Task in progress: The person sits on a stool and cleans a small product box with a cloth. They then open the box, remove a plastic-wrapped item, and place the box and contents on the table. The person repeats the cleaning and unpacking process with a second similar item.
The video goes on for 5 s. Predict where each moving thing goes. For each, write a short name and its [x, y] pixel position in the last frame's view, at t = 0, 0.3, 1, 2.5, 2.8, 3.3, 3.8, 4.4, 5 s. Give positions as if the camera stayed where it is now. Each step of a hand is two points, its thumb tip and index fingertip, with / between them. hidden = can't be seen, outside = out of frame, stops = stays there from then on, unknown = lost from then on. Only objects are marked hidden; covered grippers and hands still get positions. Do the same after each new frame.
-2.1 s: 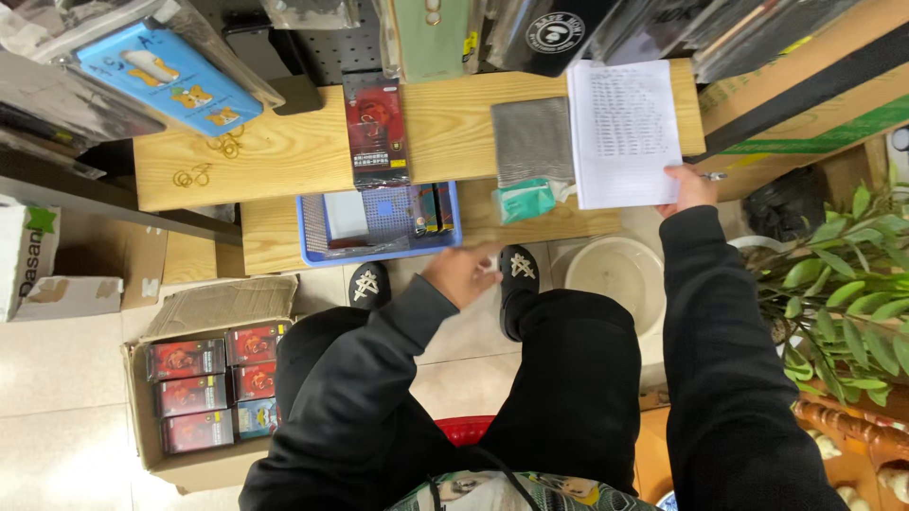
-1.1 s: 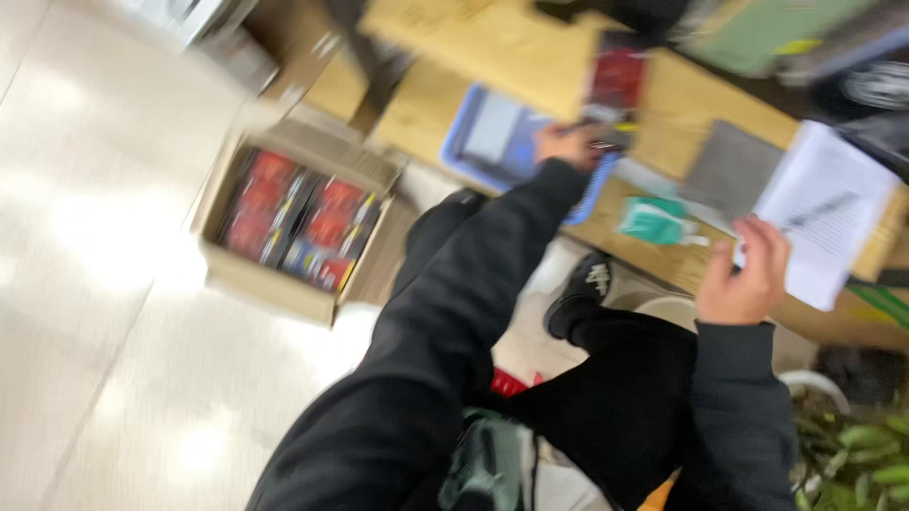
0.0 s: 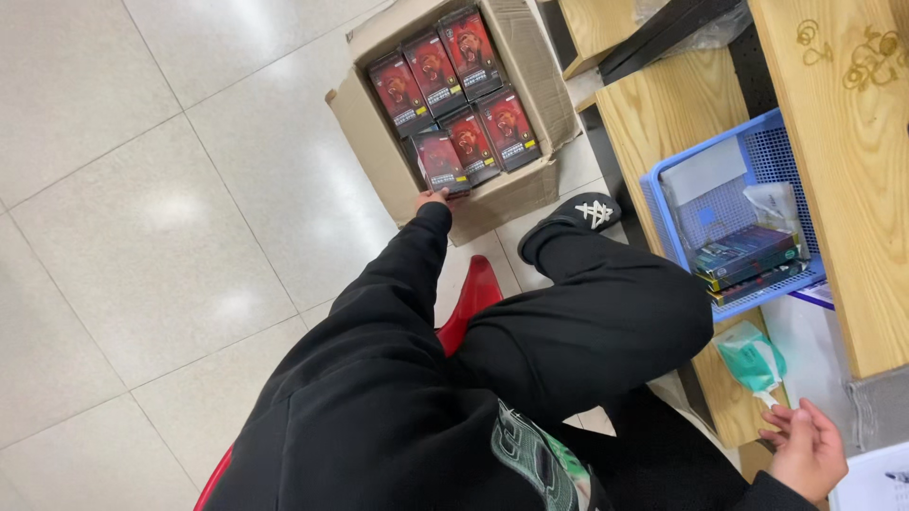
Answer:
red screen protector box: [440, 162] [445, 153] [470, 136] [499, 202] stops
left hand: [448, 181]/[442, 183] [456, 181]/[448, 179] [492, 181]/[476, 154] outside [749, 478]/[712, 467] [818, 385]/[815, 391] [889, 281]/outside [820, 303]/[848, 289] [696, 339]/[674, 320]
right hand: [800, 415]/[799, 409] [780, 399]/[779, 393] [772, 404]/[772, 397] outside/[806, 459] [846, 498]/[759, 461] [763, 408]/[733, 372] [684, 407]/[694, 398] [650, 414]/[663, 398] [660, 415]/[654, 425]

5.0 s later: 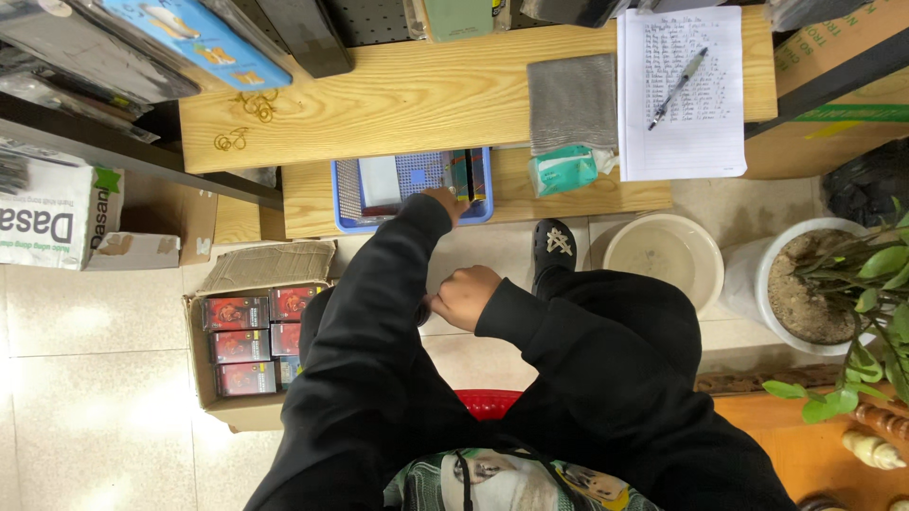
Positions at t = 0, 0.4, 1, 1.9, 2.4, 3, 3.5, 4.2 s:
blue holographic panda box: [459, 175] [459, 175] [441, 178] [506, 193] [527, 215] [530, 226] [437, 208] [453, 212]
folded gray cloth: [572, 102] [572, 102] [572, 102] [572, 102] [572, 102] [572, 102] [572, 102] [539, 169]
left hand: [470, 203]/[454, 214] [437, 181]/[426, 190] [444, 188]/[425, 175] [479, 193]/[474, 162] [538, 271]/[510, 182] [559, 298]/[556, 232] [356, 170]/[416, 125] [407, 147]/[453, 129]
right hand: [435, 303]/[456, 305] [439, 282]/[458, 285] [421, 290]/[441, 295] [536, 150]/[542, 141] [546, 187]/[520, 163] [521, 175]/[489, 176] [571, 130]/[572, 136] [534, 170]/[539, 163]

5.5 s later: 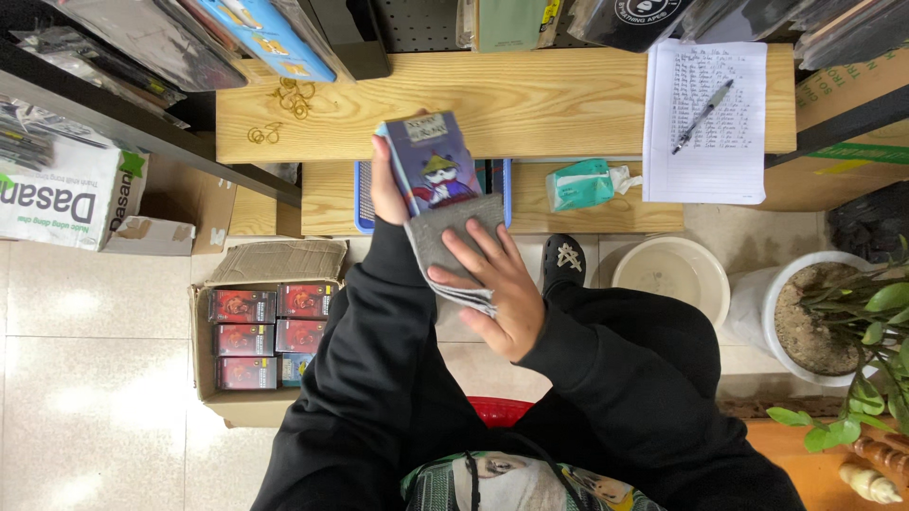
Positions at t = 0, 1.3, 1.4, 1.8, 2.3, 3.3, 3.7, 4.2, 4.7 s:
blue holographic panda box: [438, 185] [479, 230] [469, 225] [421, 224] [504, 295] [506, 267] [522, 284] [527, 282] [483, 229]
folded gray cloth: [457, 247] [481, 273] [473, 283] [462, 314] [552, 288] [559, 286] [567, 288] [562, 270] [557, 298]
left hand: [372, 136]/[425, 113] [426, 192]/[469, 175] [410, 187]/[455, 166] [344, 192]/[382, 149] [529, 306]/[525, 235] [536, 303]/[514, 234] [545, 328]/[527, 254] [549, 324]/[531, 254] [509, 259]/[477, 197]
right hand: [462, 312]/[432, 271] [454, 335]/[447, 272] [449, 344]/[438, 283] [477, 356]/[444, 317] [587, 355]/[533, 280] [593, 334]/[551, 268] [602, 307]/[550, 257] [588, 292]/[551, 236] [625, 293]/[553, 257]

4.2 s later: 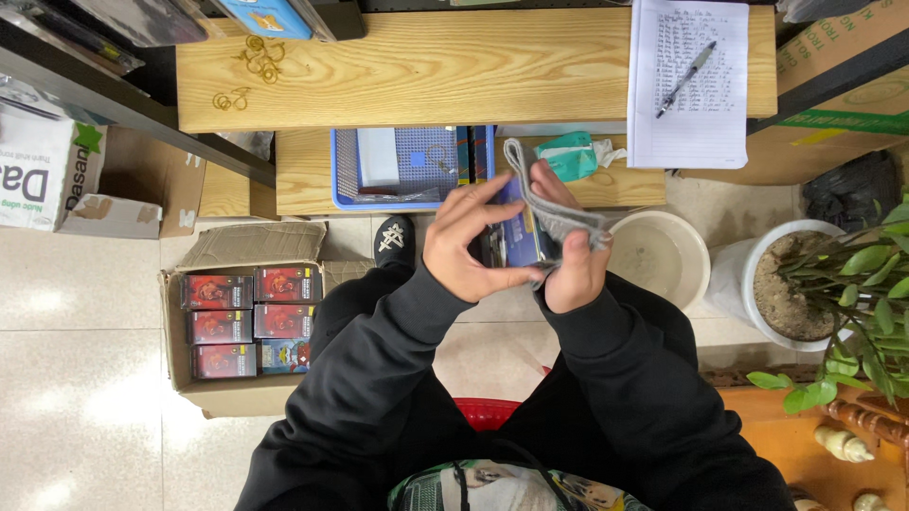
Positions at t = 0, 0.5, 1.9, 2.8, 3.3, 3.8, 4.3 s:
blue holographic panda box: [514, 234] [467, 183] [402, 188] [441, 198] [425, 189] [389, 175] [385, 169]
folded gray cloth: [551, 216] [546, 247] [500, 268] [522, 237] [514, 235] [506, 249] [513, 235]
left hand: [538, 278]/[518, 204] [495, 213]/[460, 149] [325, 136]/[369, 100] [357, 143]/[401, 115] [335, 142]/[401, 100] [291, 151]/[362, 98] [288, 161]/[307, 108]
right hand: [579, 235]/[539, 185] [616, 237]/[541, 207] [507, 283]/[481, 239] [507, 237]/[490, 188] [509, 242]/[490, 198] [519, 249]/[490, 216] [555, 208]/[516, 189]

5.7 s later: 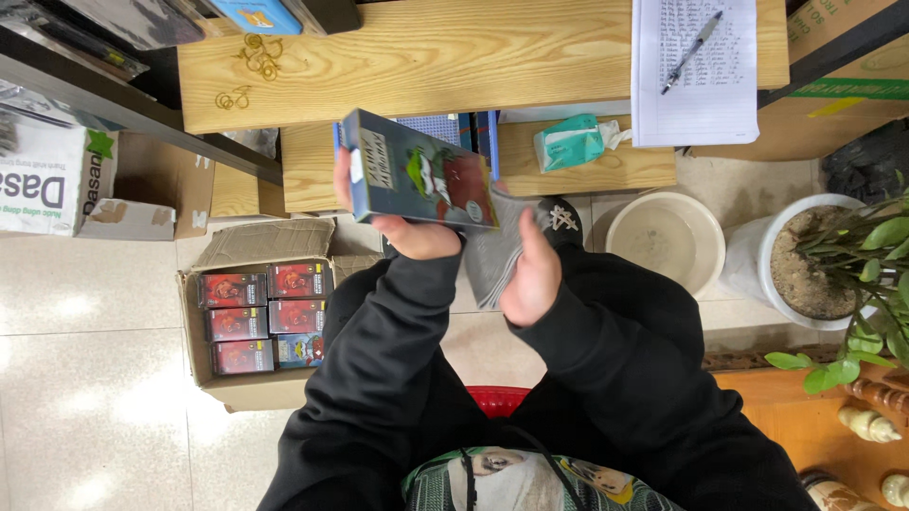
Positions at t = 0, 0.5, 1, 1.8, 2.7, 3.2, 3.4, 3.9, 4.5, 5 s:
blue holographic panda box: [422, 176] [364, 153] [443, 161] [467, 206] [487, 232] [438, 189] [458, 213] [495, 237] [498, 220] [398, 160]
folded gray cloth: [494, 253] [477, 253] [473, 223] [534, 192] [544, 184] [458, 243] [479, 198] [536, 160] [553, 163] [497, 227]
left hand: [370, 225]/[341, 151] [310, 194]/[269, 132] [376, 128]/[426, 98] [444, 144]/[467, 131] [490, 166]/[481, 152] [417, 130]/[413, 132] [452, 148]/[438, 140] [484, 186]/[483, 154] [479, 187]/[484, 130] [357, 135]/[348, 91]
right hand: [530, 207]/[492, 183] [528, 224]/[475, 211] [444, 286]/[428, 232] [576, 176]/[536, 155] [572, 186]/[544, 145] [462, 274]/[448, 234] [483, 233]/[472, 199] [542, 184]/[533, 146] [570, 178]/[543, 135] [514, 228]/[481, 195]

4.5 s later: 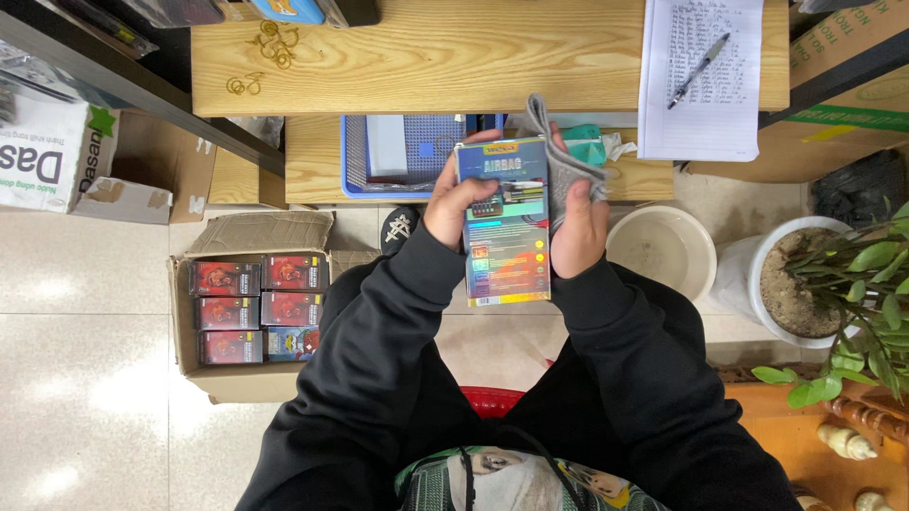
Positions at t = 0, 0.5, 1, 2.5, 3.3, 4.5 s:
blue holographic panda box: [506, 221] [410, 157] [412, 155] [484, 212] [485, 239] [478, 204]
folded gray cloth: [565, 168] [508, 227] [510, 234] [549, 192] [518, 193] [547, 185]
left hand: [490, 188]/[498, 132] [373, 129]/[366, 85] [334, 120]/[389, 72] [450, 149]/[493, 127] [480, 179]/[507, 153] [489, 209]/[465, 120]
right hand: [582, 183]/[556, 140] [525, 229]/[492, 195] [537, 210]/[497, 190] [594, 184]/[545, 158] [491, 253]/[495, 185] [600, 152]/[573, 153]

